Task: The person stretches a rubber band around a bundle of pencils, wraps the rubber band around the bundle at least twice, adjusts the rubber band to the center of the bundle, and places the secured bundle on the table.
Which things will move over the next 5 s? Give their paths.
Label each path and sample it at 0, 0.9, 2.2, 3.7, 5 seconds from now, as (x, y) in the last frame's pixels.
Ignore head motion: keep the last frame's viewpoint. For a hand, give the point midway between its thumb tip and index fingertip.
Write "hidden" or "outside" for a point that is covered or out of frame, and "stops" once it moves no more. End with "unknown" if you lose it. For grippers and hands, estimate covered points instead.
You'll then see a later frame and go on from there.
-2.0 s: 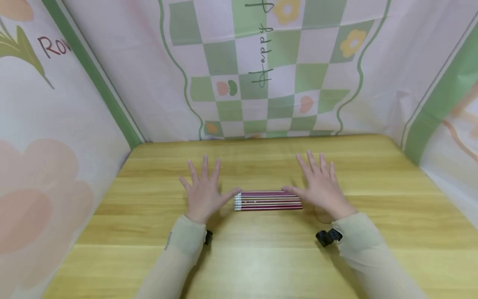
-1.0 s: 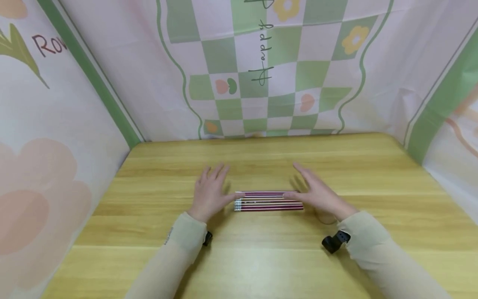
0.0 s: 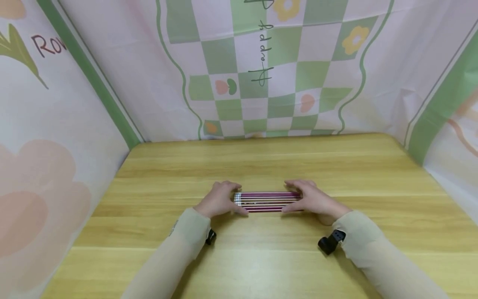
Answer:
bundle of red striped pencils: (267, 202) (268, 202) (266, 204) (270, 192) (271, 190)
left hand: (255, 199) (254, 203) (255, 210) (256, 201) (266, 190)
right hand: (293, 194) (293, 203) (294, 209) (296, 195) (294, 190)

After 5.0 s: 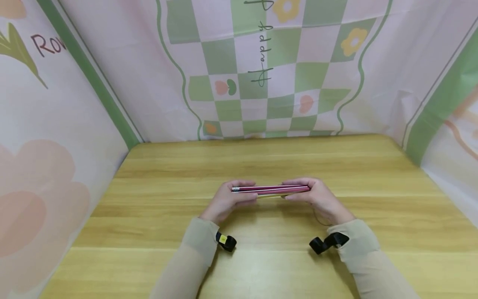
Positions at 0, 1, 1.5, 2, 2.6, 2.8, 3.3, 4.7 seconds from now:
tan rubber band: (323, 216) (323, 216) (323, 216) (326, 214) (309, 191) (309, 190) (311, 184) (293, 187)
right hand: (293, 190) (304, 189) (321, 195) (326, 206) (315, 189) (314, 185) (320, 178) (295, 186)

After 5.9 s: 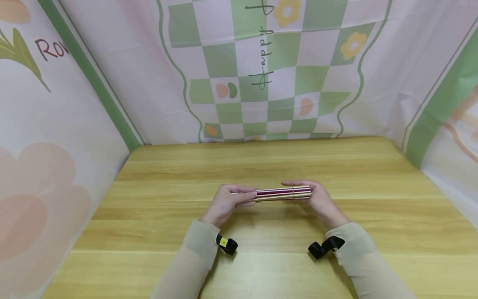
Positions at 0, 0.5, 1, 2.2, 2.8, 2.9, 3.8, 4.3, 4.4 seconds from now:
tan rubber band: (293, 192) (299, 197) (296, 187) (289, 181) (291, 187) (291, 188) (294, 191) stops
right hand: (296, 189) (300, 181) (301, 179) (302, 175) (297, 183) (296, 184) (300, 183) stops

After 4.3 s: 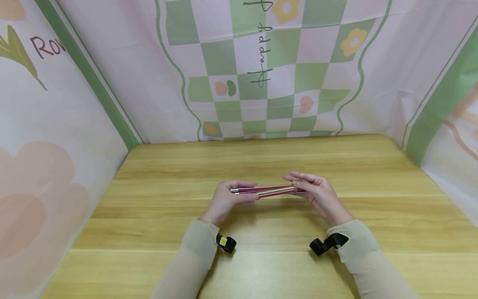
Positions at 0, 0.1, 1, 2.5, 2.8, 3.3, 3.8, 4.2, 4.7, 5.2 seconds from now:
bundle of red striped pencils: (268, 191) (269, 191) (272, 197) (266, 178) (264, 180) (262, 182) (261, 183) (264, 185) stops
tan rubber band: (294, 189) (294, 189) (301, 197) (288, 171) (288, 175) (288, 179) (289, 180) (290, 182) stops
left hand: (266, 191) (266, 192) (268, 194) (257, 179) (257, 179) (257, 180) (256, 180) (258, 182) (260, 183) (263, 185)
right hand: (301, 179) (301, 179) (302, 182) (310, 166) (304, 171) (300, 179) (301, 179) (300, 182) (296, 184) (296, 185)

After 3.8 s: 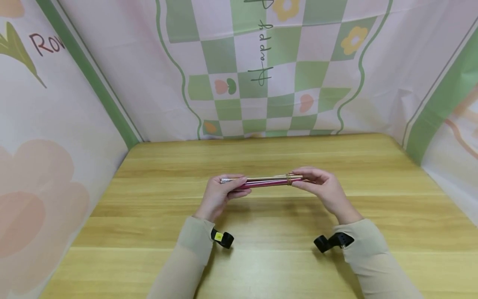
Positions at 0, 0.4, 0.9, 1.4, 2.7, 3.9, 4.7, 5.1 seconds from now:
bundle of red striped pencils: (261, 181) (265, 183) (265, 184) (267, 185) (271, 187) (271, 194) stops
tan rubber band: (289, 179) (290, 181) (288, 183) (289, 183) (286, 187) (285, 193) (283, 193) (281, 193)
left hand: (256, 179) (258, 181) (260, 181) (263, 184) (266, 186) (272, 190) stops
right hand: (302, 178) (301, 181) (297, 183) (296, 183) (295, 187) (289, 195) stops

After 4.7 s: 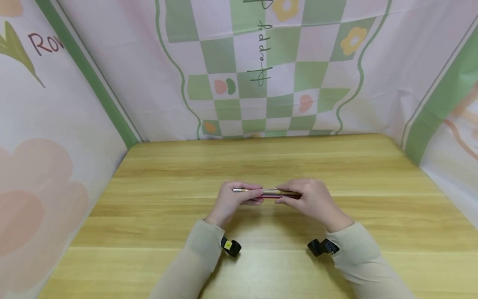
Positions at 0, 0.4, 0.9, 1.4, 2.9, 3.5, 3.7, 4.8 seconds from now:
tan rubber band: (282, 194) (280, 194) (279, 194) hidden (273, 192) (268, 189) (268, 188) (263, 189)
left hand: (271, 190) (272, 190) (274, 191) (277, 194) (271, 190) (265, 188) (264, 187) (250, 186)
right hand: (287, 195) (286, 195) (282, 196) (278, 199) (289, 194) (297, 188) (296, 188) (302, 185)

